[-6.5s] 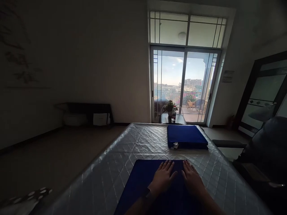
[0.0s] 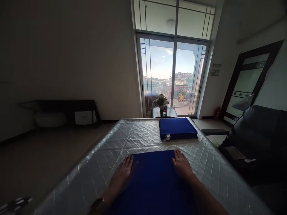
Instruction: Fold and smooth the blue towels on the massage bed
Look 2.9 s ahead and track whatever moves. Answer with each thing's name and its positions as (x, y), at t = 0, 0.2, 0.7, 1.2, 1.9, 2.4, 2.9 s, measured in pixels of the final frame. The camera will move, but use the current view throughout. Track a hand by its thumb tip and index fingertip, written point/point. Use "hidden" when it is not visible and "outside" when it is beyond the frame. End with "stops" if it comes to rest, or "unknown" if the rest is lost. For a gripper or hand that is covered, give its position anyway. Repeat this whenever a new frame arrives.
left hand: (134, 167)/(136, 157) (136, 166)/(136, 156) (135, 166)/(137, 156) (167, 171)/(163, 159) (133, 178)/(135, 167) (129, 180)/(132, 167) unknown
right hand: (173, 158)/(175, 151) (172, 159)/(175, 151) (172, 167)/(175, 157) (173, 168)/(175, 158) (174, 168)/(176, 158) (174, 173)/(175, 161) (175, 183)/(178, 169)

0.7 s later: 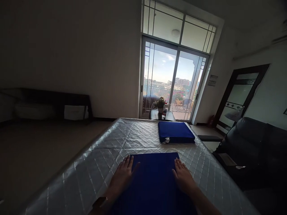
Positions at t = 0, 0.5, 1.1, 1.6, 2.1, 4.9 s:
left hand: (135, 168)/(137, 158) (168, 173)/(164, 161) (133, 179)/(135, 168) (129, 181)/(132, 168) unknown
right hand: (173, 169)/(175, 160) (173, 171)/(174, 161) (175, 170)/(176, 161) (175, 175)/(175, 164) (176, 184)/(178, 172) unknown

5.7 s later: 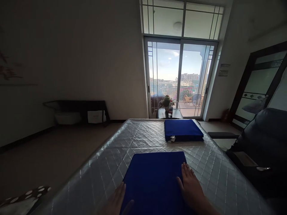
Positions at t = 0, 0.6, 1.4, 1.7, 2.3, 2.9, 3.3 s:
right hand: (177, 177)/(182, 166) (177, 176)/(182, 165) (178, 171)/(182, 163) (175, 160)/(179, 152) (176, 160)/(179, 152) stops

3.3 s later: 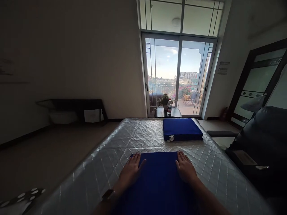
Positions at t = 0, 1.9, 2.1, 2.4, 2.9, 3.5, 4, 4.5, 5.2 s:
left hand: (145, 162)/(141, 154) (186, 164)/(186, 156) (185, 162)/(186, 155) (182, 163)/(182, 155) (148, 159)/(148, 152) (145, 158)/(141, 151) (146, 159)/(141, 151) unknown

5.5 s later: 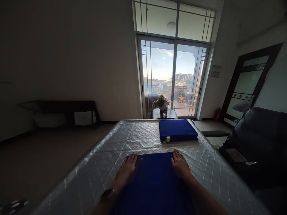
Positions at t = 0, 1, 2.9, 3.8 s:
right hand: (172, 159)/(174, 151) (170, 165)/(174, 156) (171, 165)/(174, 156) (173, 170)/(176, 161)

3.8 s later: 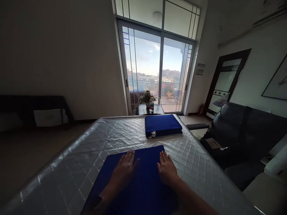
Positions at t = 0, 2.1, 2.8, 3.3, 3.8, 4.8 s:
right hand: (157, 163)/(160, 154) (157, 169)/(160, 158) (157, 169)/(160, 158) (157, 169)/(160, 158) (157, 183)/(161, 168) (159, 182)/(160, 168)

